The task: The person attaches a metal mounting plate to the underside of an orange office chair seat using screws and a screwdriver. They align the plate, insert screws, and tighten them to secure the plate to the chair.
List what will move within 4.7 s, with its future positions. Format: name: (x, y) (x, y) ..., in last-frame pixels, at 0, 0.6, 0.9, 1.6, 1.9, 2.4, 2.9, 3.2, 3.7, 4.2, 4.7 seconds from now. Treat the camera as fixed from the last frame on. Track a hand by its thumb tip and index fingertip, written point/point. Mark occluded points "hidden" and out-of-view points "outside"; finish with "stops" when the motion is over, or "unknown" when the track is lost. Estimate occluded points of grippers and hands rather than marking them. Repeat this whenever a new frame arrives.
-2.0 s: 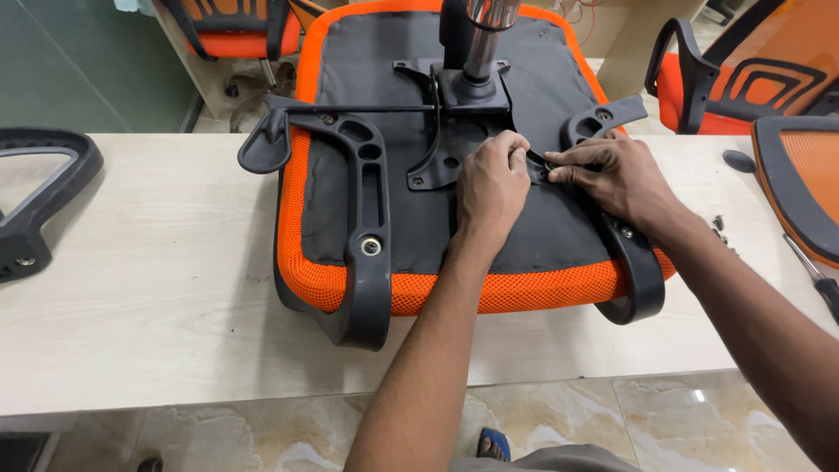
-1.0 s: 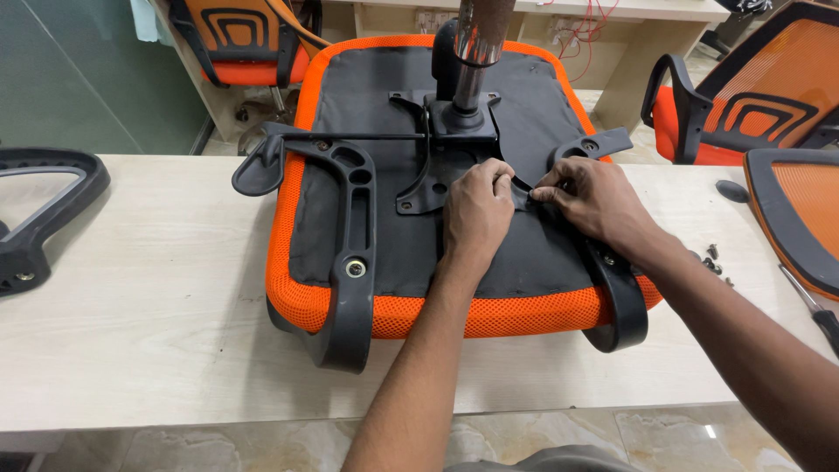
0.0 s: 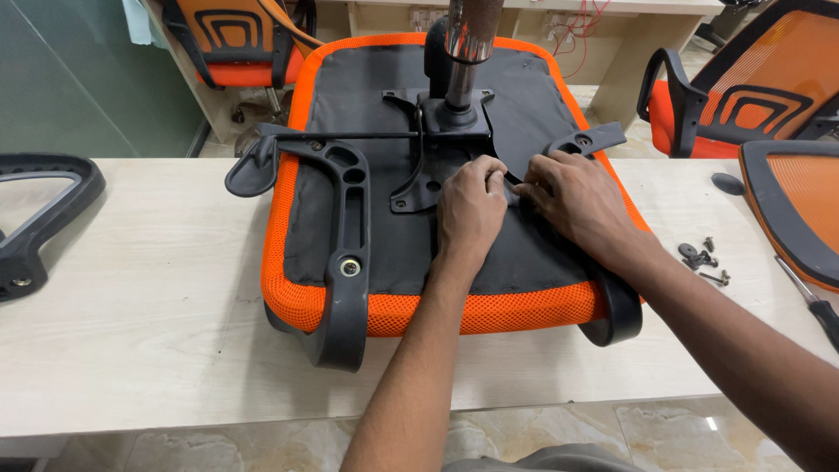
right hand: (518, 192)/(535, 186) (532, 197)/(534, 190) (518, 190)/(539, 186) (527, 198)/(530, 187) (516, 192)/(540, 184) (513, 196)/(537, 190) (534, 197)/(537, 194) (535, 193)/(528, 190) (532, 197)/(534, 186) (510, 197)/(535, 192) (518, 194)/(539, 189)

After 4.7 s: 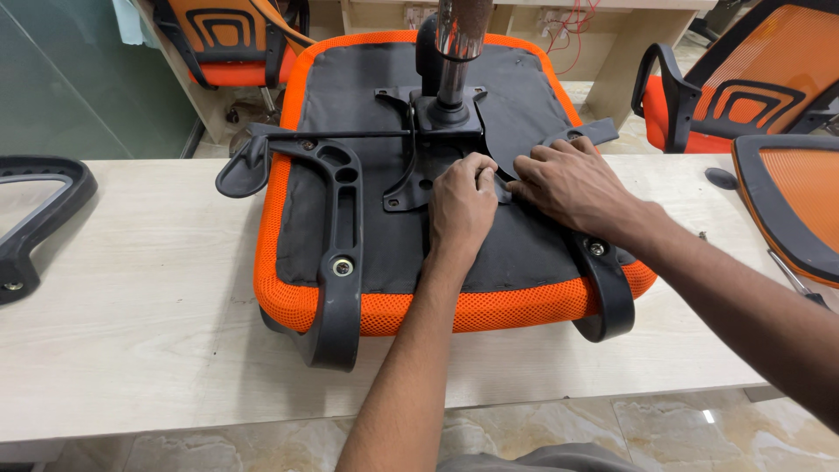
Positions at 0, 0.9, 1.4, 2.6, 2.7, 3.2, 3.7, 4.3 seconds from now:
small dark screw: hidden hidden hidden hidden hidden hidden (543, 161) (520, 168)
left hand: (489, 169)/(490, 167) (488, 168)/(489, 166) (488, 168)/(490, 166) (487, 167)/(489, 165) (488, 168)/(490, 165) (490, 167)/(490, 163) (516, 181)/(512, 169) (521, 180)/(509, 156)
right hand: (510, 189)/(531, 184) (517, 193)/(523, 179) (513, 194)/(531, 190) (516, 193)/(528, 178) (517, 191)/(538, 183) (516, 193)/(529, 187) (547, 155)/(537, 171) (529, 166)/(524, 168)

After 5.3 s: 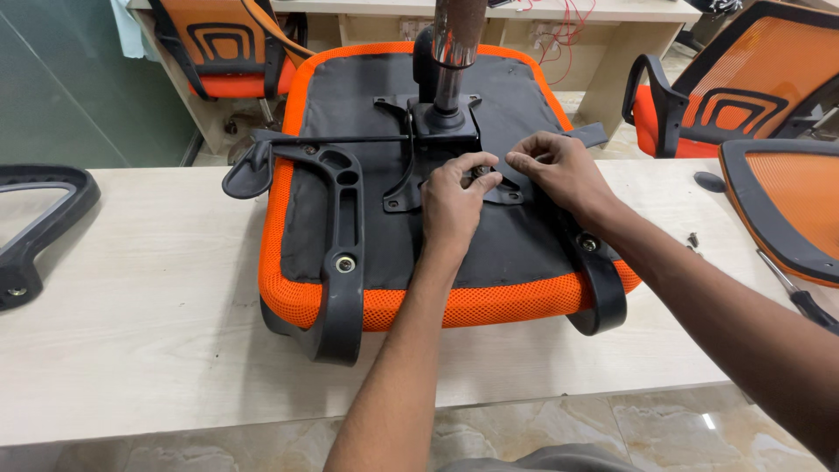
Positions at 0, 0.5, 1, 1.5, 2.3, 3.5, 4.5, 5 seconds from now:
small dark screw: (507, 159) (492, 179) (496, 181) (496, 185) (496, 184) hidden (513, 191) (510, 191)
left hand: (502, 177)/(494, 161) (434, 168)/(430, 160) (400, 171)/(397, 150) (405, 167)/(402, 149) (405, 168)/(403, 149) (412, 170)/(407, 158) stops
right hand: (509, 158)/(516, 162) (491, 181)/(502, 181) (500, 182)/(500, 181) (498, 184)/(503, 188) (500, 185)/(505, 188) (486, 172)/(500, 185) (516, 194)/(517, 191) (511, 191)/(521, 198)

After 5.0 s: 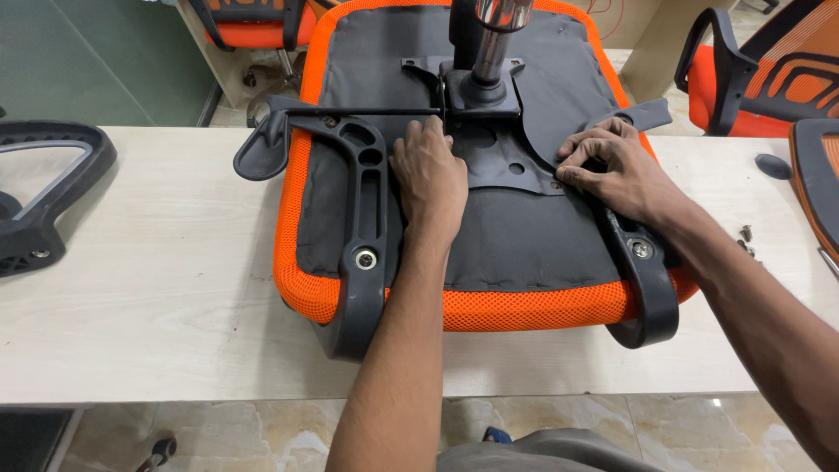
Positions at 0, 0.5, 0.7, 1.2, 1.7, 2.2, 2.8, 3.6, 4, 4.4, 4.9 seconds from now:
small dark screw: (557, 176) (558, 178) (556, 178) (559, 176) hidden hidden hidden (579, 168) (585, 159) (559, 172) (557, 174)
left hand: (448, 138)/(438, 127) (448, 138)/(437, 125) (448, 138)/(436, 124) (450, 138)/(440, 130) (452, 139)/(444, 134) (448, 144)/(438, 123) (452, 128)/(441, 121) (582, 166)/(570, 143) (516, 135)/(529, 129) (526, 141)/(535, 136) (530, 145)/(537, 142)
right hand: (559, 176)/(568, 185) (558, 178)/(569, 189) (559, 179)/(569, 187) (563, 176)/(567, 181) (551, 170)/(570, 174) (541, 169)/(553, 170) (556, 143)/(571, 145) (579, 178)/(582, 151) (593, 163)/(587, 155) (565, 180)/(567, 167) (564, 185)/(563, 167)

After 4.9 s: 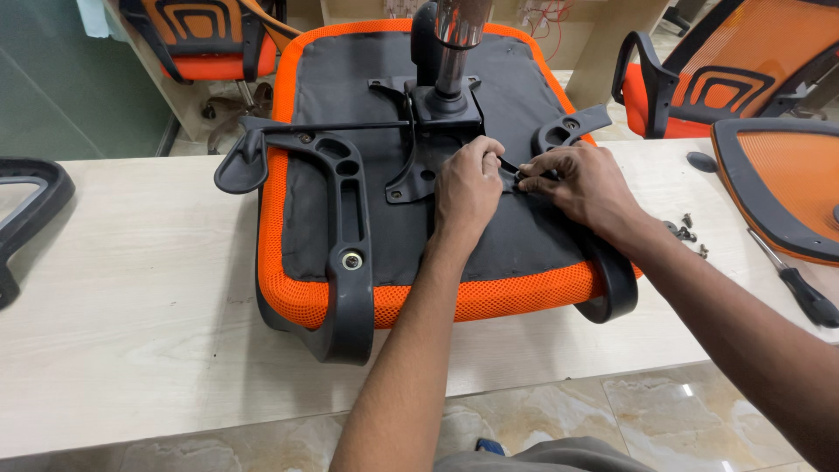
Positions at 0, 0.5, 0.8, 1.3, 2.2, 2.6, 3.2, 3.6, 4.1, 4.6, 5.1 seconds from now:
right hand: (526, 186)/(523, 170) (527, 182)/(534, 173) (515, 177)/(529, 176) (529, 189)/(527, 176) (523, 187)/(523, 170) (507, 187)/(533, 177) (512, 191)/(531, 170) (516, 186)/(541, 178) (513, 188)/(533, 173) (518, 190)/(523, 173) (520, 190)/(521, 173)

